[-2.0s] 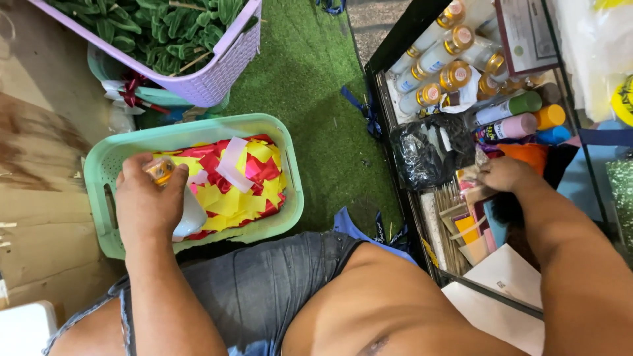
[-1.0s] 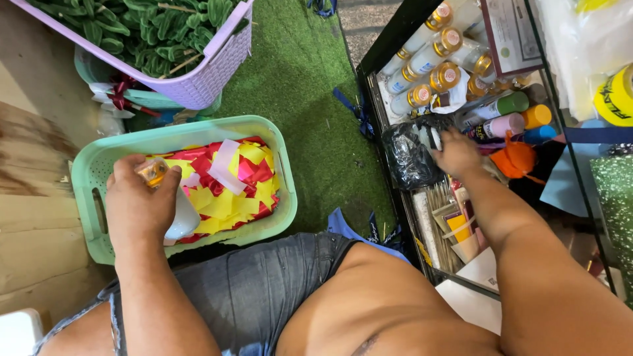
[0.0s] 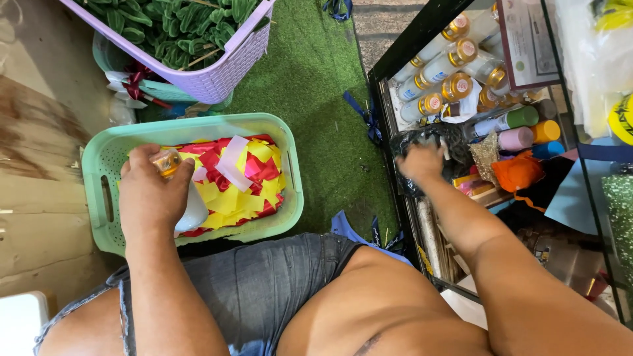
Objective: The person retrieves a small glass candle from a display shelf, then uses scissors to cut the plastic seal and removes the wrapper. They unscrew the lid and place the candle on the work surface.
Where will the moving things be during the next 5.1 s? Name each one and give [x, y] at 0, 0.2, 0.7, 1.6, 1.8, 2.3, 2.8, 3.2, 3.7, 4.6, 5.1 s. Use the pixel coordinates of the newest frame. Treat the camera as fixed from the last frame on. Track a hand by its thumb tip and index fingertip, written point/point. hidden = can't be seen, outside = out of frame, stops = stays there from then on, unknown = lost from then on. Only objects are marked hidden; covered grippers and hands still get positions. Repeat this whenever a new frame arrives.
small glass candle: [189, 203] [189, 203] [191, 203] [182, 176] [98, 219] outside outside outside outside outside outside
gold perforated lid: [166, 162] [166, 163] [169, 165] [140, 147] [25, 211] outside outside outside outside outside outside
left hand: [191, 164]/[158, 153] [191, 165]/[158, 153] [193, 166]/[161, 155] [140, 136]/[134, 134] outside/[4, 211] outside outside outside outside outside outside
right hand: [398, 160]/[413, 151] [430, 127]/[440, 123] [487, 90]/[506, 64] [218, 185]/[207, 141] [117, 284]/[85, 185] outside outside outside outside outside outside

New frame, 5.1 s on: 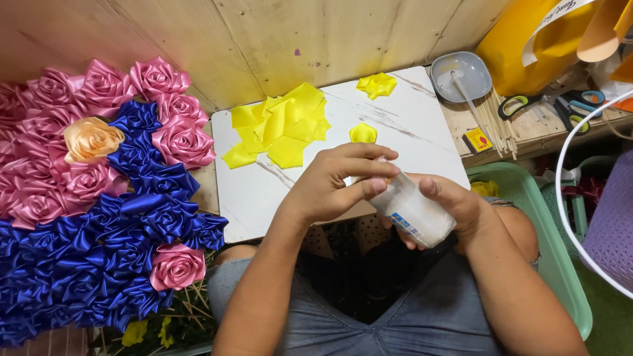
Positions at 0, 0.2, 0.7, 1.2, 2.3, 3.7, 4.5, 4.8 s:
small glass candle: [412, 211] [415, 203] [400, 207] [400, 202] [397, 202] [411, 229] [407, 218] [403, 212]
gold perforated lid: [378, 168] [377, 169] [375, 172] [380, 168] [385, 166] [417, 190] [409, 178] [404, 176]
black and green scissors: [544, 104] [544, 104] [544, 104] [544, 104] [544, 104] [544, 104] [532, 117] [545, 125]
left hand: [387, 186]/[400, 169] [393, 169]/[403, 161] [380, 149]/[383, 161] [384, 148]/[383, 161] [385, 146]/[397, 135] [441, 208]/[430, 180] [429, 185]/[417, 168] [434, 196]/[411, 167]
right hand: [426, 178]/[374, 195] [423, 175]/[378, 188] [399, 198]/[366, 194] [397, 190]/[371, 179] [391, 212]/[370, 163] [510, 142]/[508, 136] [525, 109]/[578, 115] [542, 134]/[567, 139]

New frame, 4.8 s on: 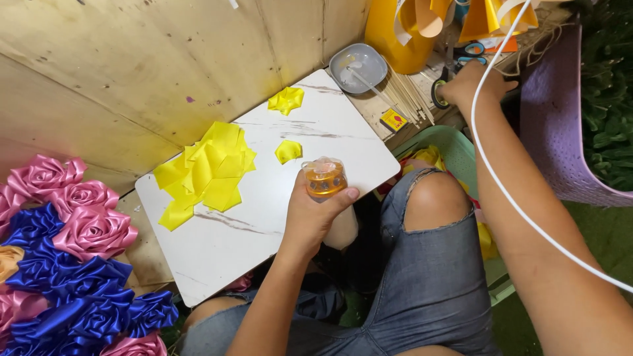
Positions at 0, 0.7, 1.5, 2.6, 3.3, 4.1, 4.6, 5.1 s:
small glass candle: [336, 213] [329, 201] [333, 202] [336, 206] [326, 200] [333, 196] [329, 202] [327, 201]
gold perforated lid: [324, 179] [325, 170] [341, 186] [349, 194] [339, 189] [343, 188] [341, 193] [336, 184]
black and green scissors: [444, 83] [460, 154] [387, 207] [393, 201] [412, 235] [392, 232] [421, 196] [462, 85]
left hand: [354, 189]/[331, 167] [350, 192]/[326, 166] [355, 209]/[332, 169] [349, 216]/[339, 169] [349, 208]/[326, 162] [345, 202]/[337, 164] [349, 215]/[334, 170] [351, 202]/[330, 164]
right hand: [443, 93]/[465, 90] [461, 186]/[451, 147] [415, 231]/[387, 186] [416, 227]/[395, 183] [422, 267]/[413, 220] [400, 266]/[386, 227] [422, 225]/[437, 196] [447, 99]/[483, 109]

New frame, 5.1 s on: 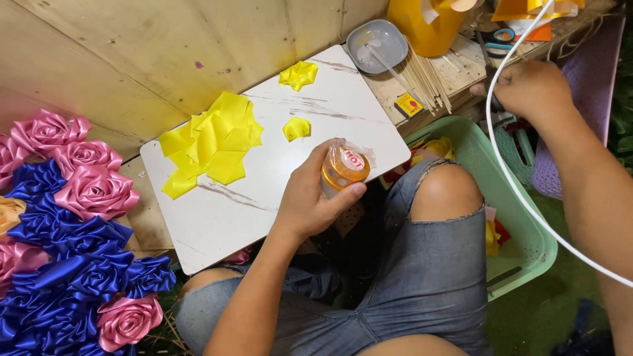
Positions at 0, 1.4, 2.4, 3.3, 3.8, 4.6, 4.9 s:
small glass candle: [336, 182] [347, 184] [340, 203] [378, 172] [373, 179] [372, 170] [382, 152]
gold perforated lid: [347, 165] [327, 164] [327, 159] [380, 137] [381, 150] [398, 143] [412, 118]
clear plastic wrapper: hidden [313, 181] [329, 192] [369, 177] [372, 202] [349, 166] [353, 163]
black and green scissors: [490, 71] [459, 62] stops
left hand: [361, 186]/[343, 145] [344, 182]/[309, 177] [348, 190]/[323, 192] [413, 209]/[396, 197] [390, 170]/[362, 134] [330, 142]/[351, 143] [323, 150]/[340, 141]
right hand: [471, 86]/[507, 100] [334, 213]/[327, 150] [353, 173]/[329, 160] [403, 123]/[365, 128] [401, 146]/[374, 122] [372, 161]/[397, 115] [407, 124]/[405, 101]

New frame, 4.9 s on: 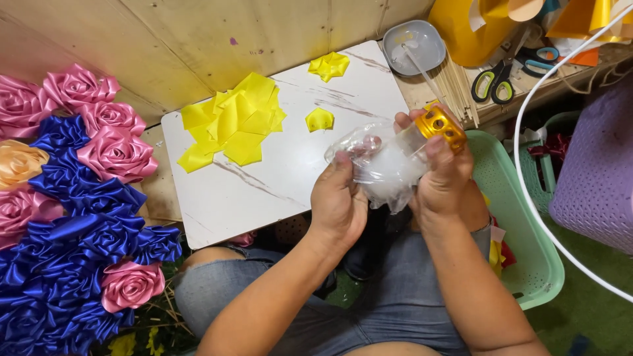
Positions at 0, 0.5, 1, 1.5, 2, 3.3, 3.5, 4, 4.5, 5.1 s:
small glass candle: [404, 160] [469, 145] [388, 183] [372, 183] [342, 185] [351, 191] [347, 189] [328, 187] [324, 184] [326, 183]
gold perforated lid: [440, 130] [515, 110] [414, 144] [398, 156] [360, 166] [395, 161] [396, 157] [444, 95] [418, 104] [373, 81]
clear plastic wrapper: [371, 166] [352, 268] [342, 228] hidden hidden hidden hidden hidden hidden hidden
left hand: [343, 149]/[361, 142] [332, 224]/[341, 233] [347, 228]/[337, 212] [374, 226]/[343, 201] [342, 204]/[331, 158] [364, 210]/[339, 166] [366, 207]/[334, 164] [356, 202]/[315, 164] [355, 197]/[316, 164] [358, 196]/[311, 160]
right hand: [434, 136]/[435, 111] [531, 109]/[497, 98] [405, 156]/[405, 127] [391, 172]/[397, 132] [342, 167]/[344, 146] [422, 128]/[379, 136] [423, 124]/[381, 131] [456, 87]/[460, 74] [433, 92]/[424, 80] [383, 123]/[398, 94]

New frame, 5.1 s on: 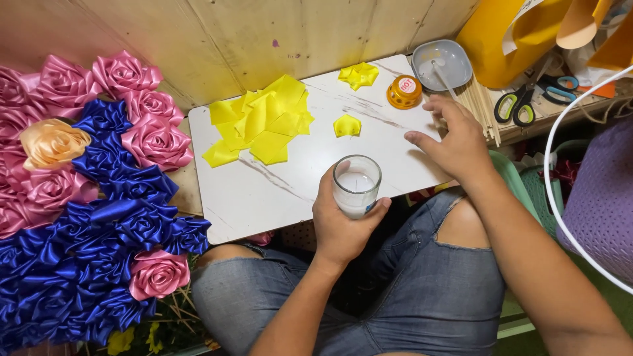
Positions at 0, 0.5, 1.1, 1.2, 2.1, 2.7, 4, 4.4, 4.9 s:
small glass candle: [356, 186] [356, 188] [356, 189] [354, 188] [350, 195] [348, 192] [362, 185] [369, 187] [367, 189]
gold perforated lid: [405, 92] [399, 89] [452, 98] [443, 100] [441, 107] [442, 106] [417, 182] [480, 122] [556, 89]
left hand: [387, 201]/[342, 163] [390, 205]/[347, 166] [393, 209]/[352, 166] [391, 208]/[350, 166] [338, 195]/[343, 161] [320, 185]/[347, 161] [382, 209]/[346, 155] [386, 205]/[354, 158] [378, 200]/[351, 159]
right hand: [411, 133]/[427, 106] [395, 119]/[401, 94] [451, 100]/[465, 96] [447, 106]/[458, 101] [443, 118]/[448, 109] [435, 117]/[450, 100] [424, 193]/[387, 165] [483, 127]/[485, 105] [538, 98]/[562, 80]

